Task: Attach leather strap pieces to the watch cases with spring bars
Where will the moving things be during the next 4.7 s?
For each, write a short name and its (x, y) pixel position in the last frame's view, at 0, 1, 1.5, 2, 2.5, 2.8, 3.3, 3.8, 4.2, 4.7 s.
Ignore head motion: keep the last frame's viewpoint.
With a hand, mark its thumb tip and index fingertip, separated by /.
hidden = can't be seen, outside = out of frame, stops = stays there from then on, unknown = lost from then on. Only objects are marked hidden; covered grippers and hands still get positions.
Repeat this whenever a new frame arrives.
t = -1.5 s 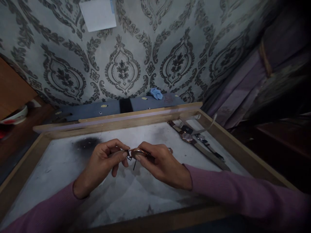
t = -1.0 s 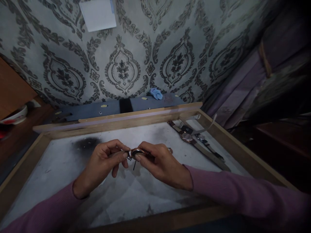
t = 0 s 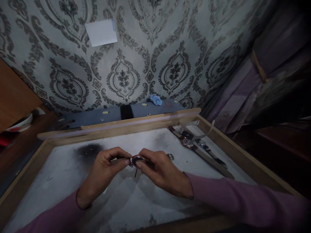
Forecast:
round metal watch case: (138, 161) (137, 162) (137, 163) (137, 164) (136, 164) (135, 169) (135, 174) (136, 171) stops
dark leather strap piece: (122, 159) (120, 159) (121, 160) (120, 160) (122, 162) (123, 167) hidden hidden hidden hidden
left hand: (132, 161)/(133, 161) (131, 162)/(130, 165) (132, 164)/(131, 166) (133, 164)/(132, 166) (133, 163)/(130, 166) (135, 168)/(129, 171) (132, 174)/(129, 175) (134, 173)/(130, 174) (134, 174)/(133, 175) (135, 175)/(135, 176)
right hand: (137, 163)/(141, 169) (136, 161)/(138, 169) (135, 163)/(137, 171) (134, 163)/(138, 171) (133, 164)/(136, 170) (131, 168)/(135, 174) (134, 175)/(135, 176) (135, 176)/(132, 168) (133, 179)/(136, 169) (134, 181)/(138, 171)

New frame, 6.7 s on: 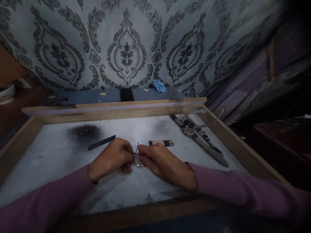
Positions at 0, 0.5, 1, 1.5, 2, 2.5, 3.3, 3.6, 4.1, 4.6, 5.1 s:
dark leather strap piece: hidden hidden hidden hidden hidden hidden hidden hidden (130, 160) (130, 156) (130, 153)
left hand: (132, 159)/(134, 158) (135, 159)/(134, 156) (135, 160)/(134, 157) (135, 159)/(135, 158) (134, 160)/(136, 159) (135, 161)/(136, 159) (136, 160)/(136, 159) (138, 160)/(136, 158) (138, 159)/(134, 157) (137, 156)/(132, 154) (137, 153)/(133, 152)
right hand: (143, 157)/(147, 163) (144, 157)/(147, 163) (144, 156)/(147, 162) (143, 156)/(143, 163) (142, 158)/(141, 165) (143, 157)/(143, 164) (144, 157)/(145, 164) (143, 156)/(144, 162) (149, 145)/(139, 145) (138, 160)/(140, 156) (139, 156)/(138, 155)

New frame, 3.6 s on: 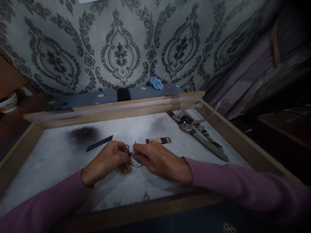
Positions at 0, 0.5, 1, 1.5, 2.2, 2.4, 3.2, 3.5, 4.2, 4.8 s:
round metal watch case: (136, 160) (136, 157) (135, 155) (137, 154) (136, 152) (137, 153) (137, 153) (136, 153) (136, 154) (136, 150)
dark leather strap piece: hidden (126, 159) (126, 155) (125, 152) (125, 152) (126, 152) (125, 153) (125, 153) (125, 153) (123, 150)
left hand: (134, 159)/(132, 157) (133, 158)/(130, 156) (132, 155)/(128, 153) (132, 152)/(128, 151) (134, 153)/(129, 153) (134, 153)/(130, 153) (133, 152)/(130, 152) (132, 152)/(130, 153) (131, 152)/(129, 153) (127, 147)/(126, 147)
right hand: (139, 155)/(140, 161) (145, 144)/(135, 144) (135, 159)/(137, 154) (136, 155)/(134, 154) (137, 148)/(128, 147) (137, 149)/(127, 148) (136, 150)/(127, 149) (137, 151)/(126, 149) (136, 152)/(125, 152) (133, 148)/(131, 148)

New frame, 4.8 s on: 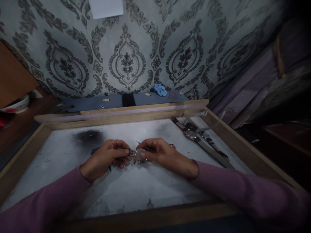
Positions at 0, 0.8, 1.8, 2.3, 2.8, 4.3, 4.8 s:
round metal watch case: (141, 156) (139, 151) stops

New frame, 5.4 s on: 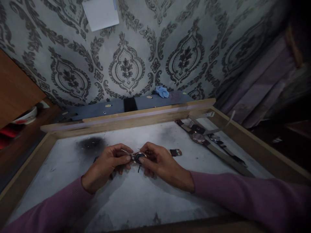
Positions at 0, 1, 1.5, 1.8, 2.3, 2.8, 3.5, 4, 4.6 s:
round metal watch case: (140, 158) (139, 158) (139, 159) (139, 158) (139, 160) (140, 172) (145, 184) (141, 157) (139, 159)
dark leather strap piece: (127, 157) (127, 158) (127, 158) (127, 158) (126, 157) (122, 155) (101, 150) (115, 153) (126, 158)
left hand: (136, 157)/(133, 155) (135, 158)/(133, 158) (133, 157)/(133, 158) (133, 158)/(133, 158) (134, 158)/(132, 159) (129, 154)/(126, 155) (110, 143)/(107, 143) (123, 150)/(120, 149) (133, 156)/(133, 157)
right hand: (138, 159)/(142, 158) (140, 162)/(142, 161) (139, 161)/(142, 160) (139, 160)/(143, 159) (140, 163)/(142, 162) (144, 173)/(141, 175) (146, 182)/(152, 184) (142, 159)/(150, 168) (141, 160)/(147, 167)

